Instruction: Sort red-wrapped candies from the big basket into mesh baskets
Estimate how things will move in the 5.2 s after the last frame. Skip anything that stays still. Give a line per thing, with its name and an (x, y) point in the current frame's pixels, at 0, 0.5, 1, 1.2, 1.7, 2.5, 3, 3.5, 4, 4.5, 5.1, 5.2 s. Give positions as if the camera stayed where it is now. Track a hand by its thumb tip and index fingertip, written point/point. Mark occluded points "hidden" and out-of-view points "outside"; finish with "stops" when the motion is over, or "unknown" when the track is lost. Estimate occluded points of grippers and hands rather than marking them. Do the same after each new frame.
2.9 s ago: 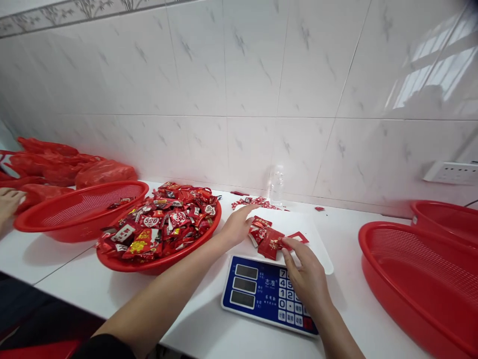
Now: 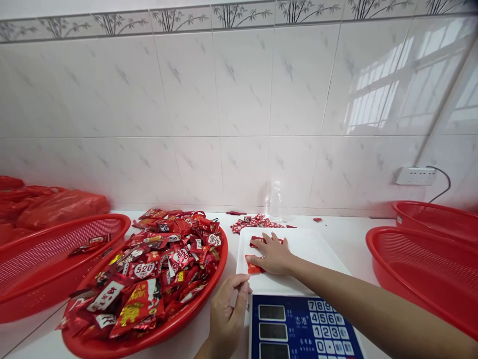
handful of red candies: (266, 245) (267, 257) (269, 256) (275, 252) (320, 261) (412, 279) hidden hidden hidden hidden hidden hidden
square red and white candy packet: hidden hidden hidden hidden hidden hidden hidden (193, 253) (272, 267) (278, 268) stops
left hand: (246, 286)/(250, 281) (247, 288)/(250, 283) (247, 288)/(250, 282) (241, 286)/(244, 279) (247, 291)/(249, 289) (244, 284)/(248, 287) (218, 264)/(222, 258) (185, 260)/(197, 248) (270, 270)/(276, 256) (212, 265)/(213, 240) (204, 250)/(213, 230) (209, 248)/(217, 230)
right hand: (247, 258)/(251, 241) (265, 257)/(259, 258) (265, 267)/(264, 258) (271, 259)/(269, 254) unknown

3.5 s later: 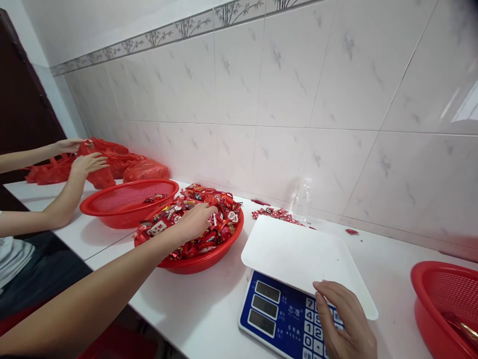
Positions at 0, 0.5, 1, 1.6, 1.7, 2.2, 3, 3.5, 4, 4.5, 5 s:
square red and white candy packet: (212, 216) (273, 248) (278, 251) stops
orange and dark red candy pair: hidden hidden hidden hidden hidden hidden (234, 216) (257, 224) (277, 252) stops
left hand: (207, 220)/(217, 214) (273, 251)/(282, 242) (226, 232)/(232, 214) (222, 218)/(232, 205) (226, 218)/(236, 206) (229, 235)/(235, 220) (226, 227)/(236, 217) (254, 228)/(261, 217) (276, 231)/(279, 222) (227, 233)/(227, 228) (222, 216)/(229, 213)

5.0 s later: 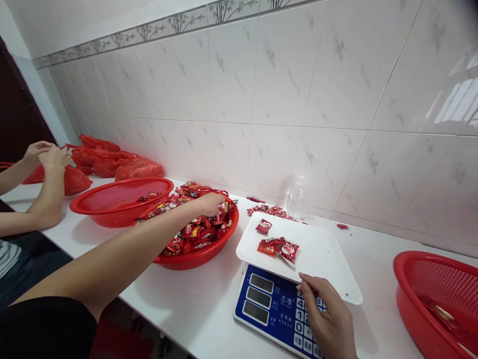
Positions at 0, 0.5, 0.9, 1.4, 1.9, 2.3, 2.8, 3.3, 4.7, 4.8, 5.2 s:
square red and white candy packet: (289, 252) (289, 252) (289, 252) (305, 261) (306, 261) (306, 261) (306, 261) (305, 248) hidden hidden hidden
orange and dark red candy pair: (270, 246) (270, 246) (270, 246) (284, 256) (284, 255) (284, 255) (284, 255) (288, 259) hidden hidden hidden
small gold-edged red candy: (223, 206) (264, 219) (265, 226) (271, 229) (277, 233) stops
left hand: (217, 213)/(223, 210) (266, 230)/(266, 227) (275, 235)/(269, 217) (296, 244)/(292, 228) (228, 219)/(230, 214) (232, 208)/(233, 205) (292, 239)/(288, 228) (300, 252)/(301, 237) (240, 252)/(246, 243) (239, 252)/(245, 243) (235, 256)/(242, 250)
right hand: (304, 288)/(300, 279) (304, 288)/(300, 279) (303, 288)/(298, 279) (304, 287)/(300, 279) (304, 288)/(300, 278) (305, 288)/(299, 278) (303, 285)/(298, 275) (304, 285)/(298, 275) (259, 242)/(271, 224) (258, 241)/(270, 224) (261, 246)/(268, 230)

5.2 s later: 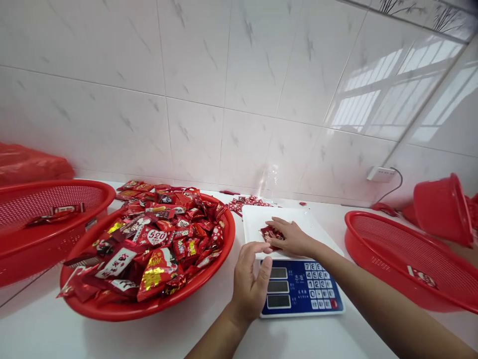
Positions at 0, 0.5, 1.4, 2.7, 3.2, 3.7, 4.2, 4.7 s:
bunch of dark red candies: (272, 235) (272, 233) (272, 229) (293, 236) (288, 236) (266, 218) (260, 220) (286, 235)
left hand: (267, 259)/(272, 251) (265, 267)/(272, 263) (275, 272)/(284, 269) (282, 279)/(291, 276) (285, 280)/(293, 279) (282, 278)/(289, 278) (282, 277)/(288, 277) (285, 278)/(291, 280)

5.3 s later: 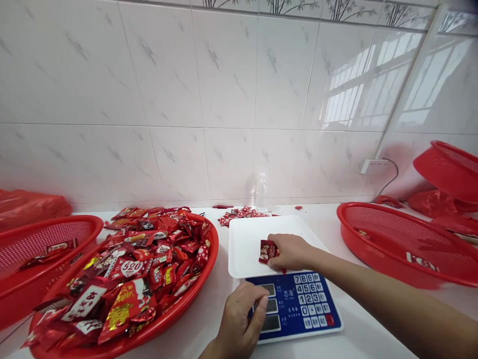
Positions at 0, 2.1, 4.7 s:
right hand: (275, 266)/(272, 253) (312, 228)/(311, 216) (320, 259)/(315, 254)

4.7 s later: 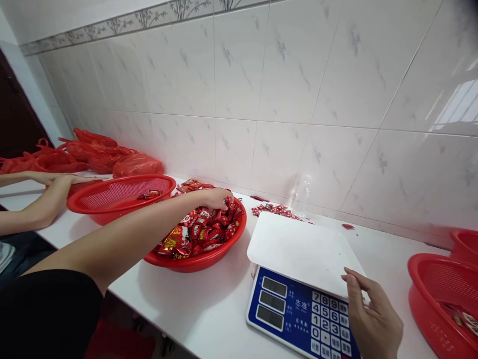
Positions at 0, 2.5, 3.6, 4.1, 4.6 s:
red candy packet with gold label: hidden (245, 200) (268, 235) (269, 235) (278, 239)
right hand: (348, 280)/(346, 274) (345, 278)/(340, 271) (339, 278)/(335, 269) stops

